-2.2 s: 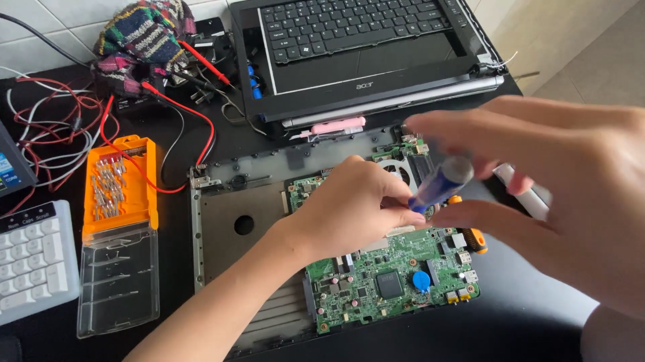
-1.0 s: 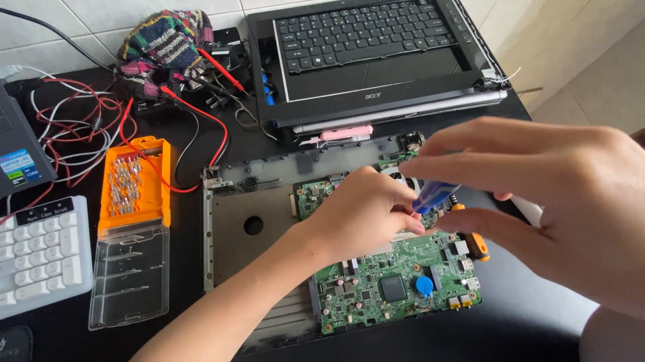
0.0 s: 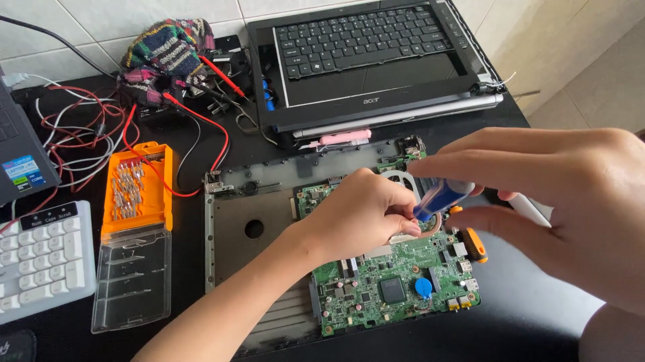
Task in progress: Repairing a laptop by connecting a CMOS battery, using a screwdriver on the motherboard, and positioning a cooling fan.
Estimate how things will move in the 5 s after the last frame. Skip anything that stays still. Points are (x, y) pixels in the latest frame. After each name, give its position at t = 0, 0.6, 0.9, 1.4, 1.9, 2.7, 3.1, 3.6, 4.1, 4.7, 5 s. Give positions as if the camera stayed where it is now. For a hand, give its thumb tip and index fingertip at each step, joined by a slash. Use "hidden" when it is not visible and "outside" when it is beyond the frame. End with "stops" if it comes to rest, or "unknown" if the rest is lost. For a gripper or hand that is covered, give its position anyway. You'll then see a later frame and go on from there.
blue-handled screwdriver: (429, 205) (421, 199) (426, 198) (430, 211) (419, 206) (433, 201) (428, 212) (426, 196) (437, 193) (428, 197) (430, 201)
left hand: (418, 227)/(385, 233) (413, 225)/(401, 236) (422, 232)/(387, 233) (416, 224)/(399, 238) (412, 221)/(390, 238) (422, 230)/(398, 238) (411, 222)/(386, 240) (412, 221)/(407, 236) (423, 226)/(423, 233) (418, 223)/(394, 248) (397, 220)/(403, 245)
right hand: (447, 220)/(418, 170) (428, 215)/(421, 170) (442, 194)/(431, 178) (435, 215)/(423, 199) (414, 190)/(462, 196) (414, 201)/(443, 199) (430, 230)/(413, 193) (421, 198)/(444, 205) (406, 193)/(438, 177) (436, 199)/(451, 209) (411, 215)/(441, 209)

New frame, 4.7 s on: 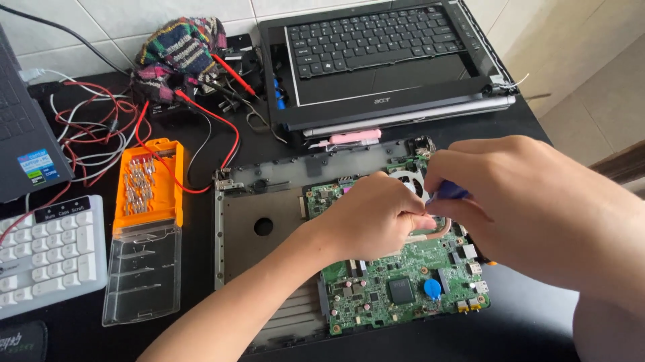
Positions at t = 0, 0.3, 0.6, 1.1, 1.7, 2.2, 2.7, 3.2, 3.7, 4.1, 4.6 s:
left hand: (428, 222)/(404, 247) (407, 219)/(414, 243) (422, 222)/(390, 240) (423, 222)/(431, 244) (413, 218)/(386, 222) (413, 221)/(399, 242) (415, 219)/(387, 234) (427, 216)/(385, 232) (424, 221)/(393, 236) (428, 223)/(427, 238) (429, 217)/(397, 237)
right hand: (448, 198)/(464, 208) (423, 213)/(453, 208) (445, 213)/(457, 216) (411, 198)/(459, 207) (427, 196)/(444, 189) (447, 207)/(442, 188) (421, 222)/(439, 183) (429, 191)/(451, 181) (444, 209)/(431, 188) (421, 200)/(442, 174) (434, 187)/(451, 164)

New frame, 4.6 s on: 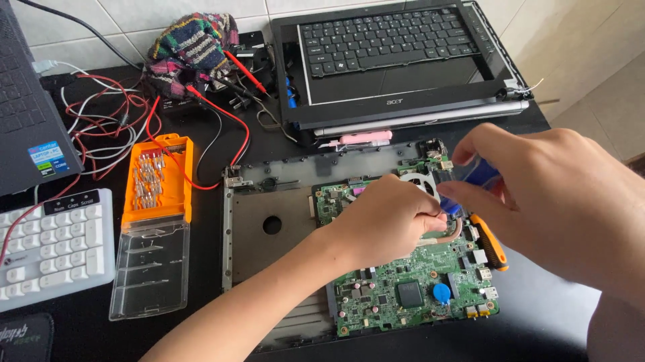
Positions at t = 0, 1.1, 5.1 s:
blue-handled screwdriver: (456, 201) (457, 205) (376, 121)
left hand: (442, 222)/(409, 240) (432, 221)/(424, 238) (396, 150)/(386, 162)
right hand: (448, 191)/(466, 169) (464, 204)/(451, 182) unknown

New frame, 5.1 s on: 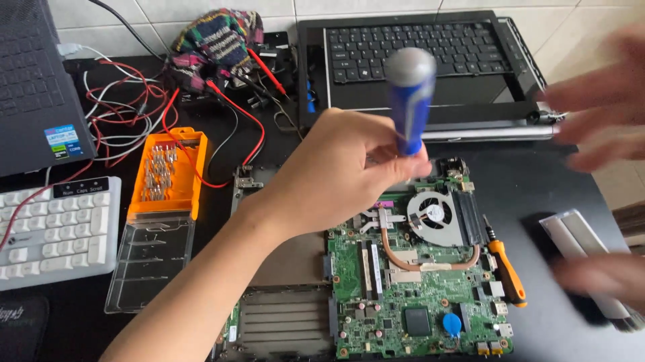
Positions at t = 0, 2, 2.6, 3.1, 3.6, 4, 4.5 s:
blue-handled screwdriver: (409, 136) (510, 265) (506, 263) (488, 243) (434, 168) (437, 140) (439, 147)
left hand: (429, 168)/(416, 180) (420, 269)/(412, 276) (443, 290)/(433, 295) (436, 251)/(428, 264) (366, 182)/(363, 201) (345, 160)/(349, 184) (369, 152)/(363, 180)

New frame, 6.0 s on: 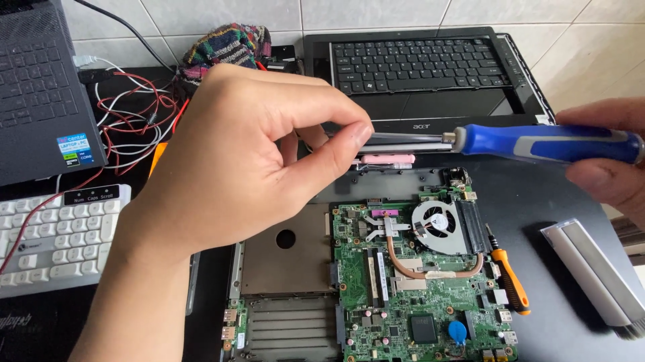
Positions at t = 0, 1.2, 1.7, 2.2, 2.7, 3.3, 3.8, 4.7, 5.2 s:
blue-handled screwdriver: (467, 140) (466, 171) (467, 176) (456, 188) (445, 187) (421, 177) (334, 190) (344, 188) (345, 188)
left hand: (361, 130)/(364, 149) (401, 203)/(407, 195) (398, 186)/(395, 194) (399, 212)/(399, 219) (402, 213)/(405, 216) (387, 199)/(402, 210) (316, 203)/(318, 206) (324, 199)/(321, 202) (325, 199)/(322, 204)
right hand: (574, 165)/(565, 120) (567, 160)/(563, 131) (582, 152)/(573, 126) (556, 167)/(545, 139) (537, 171)/(528, 141) (533, 182)/(505, 113) (471, 232)/(457, 202) (446, 258)/(444, 201) (445, 259)/(444, 201)

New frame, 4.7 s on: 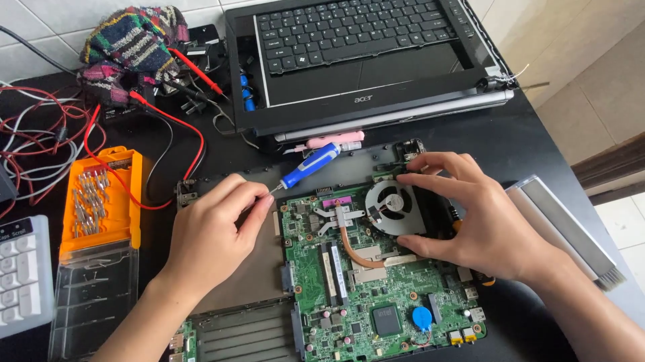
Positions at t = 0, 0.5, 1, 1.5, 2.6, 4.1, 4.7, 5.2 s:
left hand: (265, 198)/(263, 202) (265, 199)/(264, 204) (352, 230)/(351, 230) (362, 218)/(372, 228) (354, 221)/(359, 229) (357, 212)/(357, 227) (359, 217)/(358, 233) (358, 219)/(359, 237)

